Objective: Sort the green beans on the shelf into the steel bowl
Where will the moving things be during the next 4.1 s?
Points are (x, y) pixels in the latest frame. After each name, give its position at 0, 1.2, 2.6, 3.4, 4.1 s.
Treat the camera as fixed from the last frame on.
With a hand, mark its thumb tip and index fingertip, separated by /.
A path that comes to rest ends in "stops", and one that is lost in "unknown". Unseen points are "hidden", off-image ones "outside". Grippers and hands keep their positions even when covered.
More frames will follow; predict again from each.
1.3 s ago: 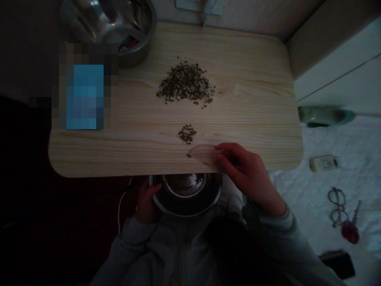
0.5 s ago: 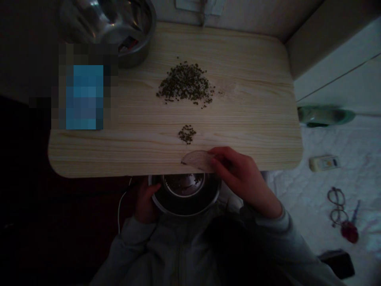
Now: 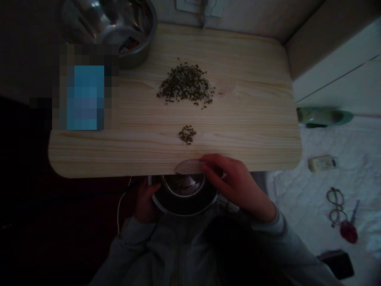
clear plastic protractor: (191, 167) (190, 158) (201, 161) (211, 130) (228, 118)
steel bowl with beans: (184, 189) (181, 191) (187, 195) (190, 192) (192, 194)
left hand: (159, 182)/(159, 183) (160, 182)/(159, 181) (164, 182)/(164, 178) (165, 181)/(164, 176) (166, 182)/(165, 180)
right hand: (206, 170)/(199, 163) (191, 173)/(189, 171) (207, 176)/(206, 177) (226, 135)/(225, 138) (244, 117)/(238, 115)

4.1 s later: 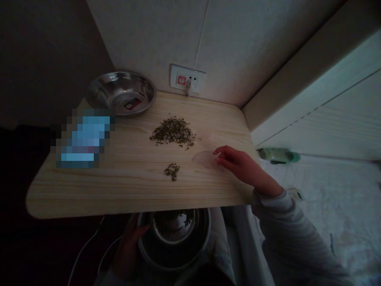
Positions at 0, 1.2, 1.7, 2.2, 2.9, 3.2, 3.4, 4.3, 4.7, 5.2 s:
clear plastic protractor: (206, 159) (181, 159) (183, 169) (182, 174) (179, 179) (177, 183) (181, 180) (179, 186) (181, 186) (173, 186)
steel bowl with beans: (174, 234) (174, 233) (173, 233) (172, 232) (170, 231) (168, 230) (168, 230) (167, 230) (167, 230) (164, 229)
right hand: (218, 159)/(213, 157) (193, 160)/(188, 155) (195, 169)/(190, 165) (194, 175)/(189, 170) (191, 181)/(186, 175) (191, 185)/(186, 178) (193, 183)/(189, 177) (192, 191)/(188, 184) (193, 190)/(189, 184) (186, 190)/(182, 183)

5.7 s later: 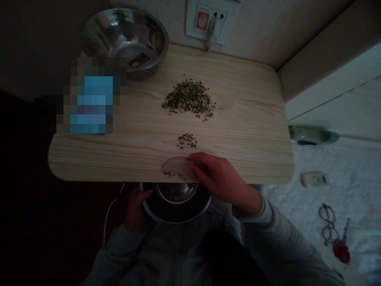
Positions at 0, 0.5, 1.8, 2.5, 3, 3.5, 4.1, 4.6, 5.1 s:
clear plastic protractor: (178, 166) (176, 187) (199, 162) (186, 181) (208, 162) (202, 162) (195, 170) (181, 168) (199, 157)
left hand: (153, 186)/(153, 181) (153, 186)/(154, 180) (155, 189)/(156, 185) (156, 188)/(155, 188) (157, 187)/(158, 181) (157, 187)/(157, 182) (155, 187)/(153, 194) (158, 191)/(153, 191) (156, 188)/(157, 179)
right hand: (193, 168)/(186, 162) (191, 188)/(183, 181) (215, 167)/(210, 161) (202, 184)/(194, 178) (223, 168)/(220, 160) (218, 168)/(214, 160) (210, 176)/(204, 169) (194, 177)/(189, 165) (208, 169)/(206, 153)

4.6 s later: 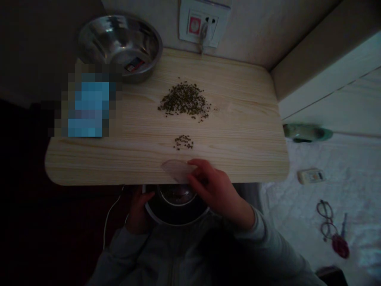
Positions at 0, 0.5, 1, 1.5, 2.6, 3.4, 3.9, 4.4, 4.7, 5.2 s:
clear plastic protractor: (178, 169) (195, 158) (196, 157) (194, 155) (184, 164) (194, 167) (212, 150) (225, 118) (224, 109) (221, 109)
left hand: (157, 193)/(151, 193) (154, 190)/(155, 181) (153, 193)/(151, 192) (152, 191)/(151, 189) (153, 190)/(154, 184) (153, 195)/(149, 195) (157, 192)/(156, 192) (156, 185)/(152, 182) (158, 187)/(154, 177) (156, 188)/(155, 182)
right hand: (191, 178)/(186, 165) (204, 169)/(202, 154) (205, 165)/(201, 151) (204, 162)/(200, 149) (189, 175)/(185, 175) (197, 181)/(196, 180) (223, 155)/(223, 153) (239, 121)/(234, 113) (238, 108)/(232, 101) (235, 109)/(230, 109)

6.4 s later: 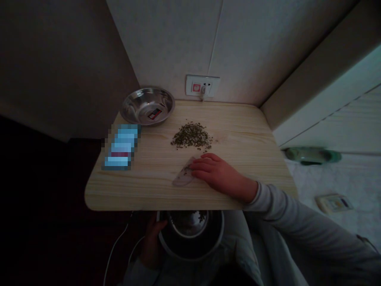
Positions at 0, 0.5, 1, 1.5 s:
clear plastic protractor: (185, 173) (198, 181) (211, 183) (232, 168)
steel bowl with beans: (190, 230) (195, 230) (198, 231) (202, 230)
small bunch of green beans: (188, 169) (199, 177) (208, 183) (209, 182)
left hand: (167, 218)/(166, 208) (171, 217)/(171, 209) (174, 218)/(174, 215) (179, 217)/(178, 215)
right hand: (198, 176)/(190, 175) (213, 188)/(207, 187) (228, 186)/(217, 184) (246, 170)/(240, 165)

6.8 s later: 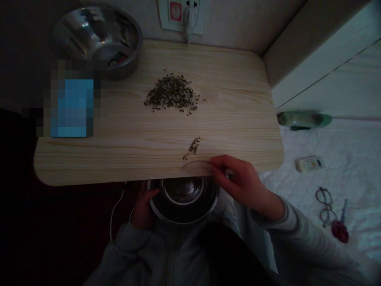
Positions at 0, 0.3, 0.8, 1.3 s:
clear plastic protractor: (198, 168) (201, 152) (193, 158) (188, 160)
right hand: (214, 171)/(207, 166) (216, 157)/(209, 151) (209, 162)/(202, 155) (204, 164)/(197, 158)

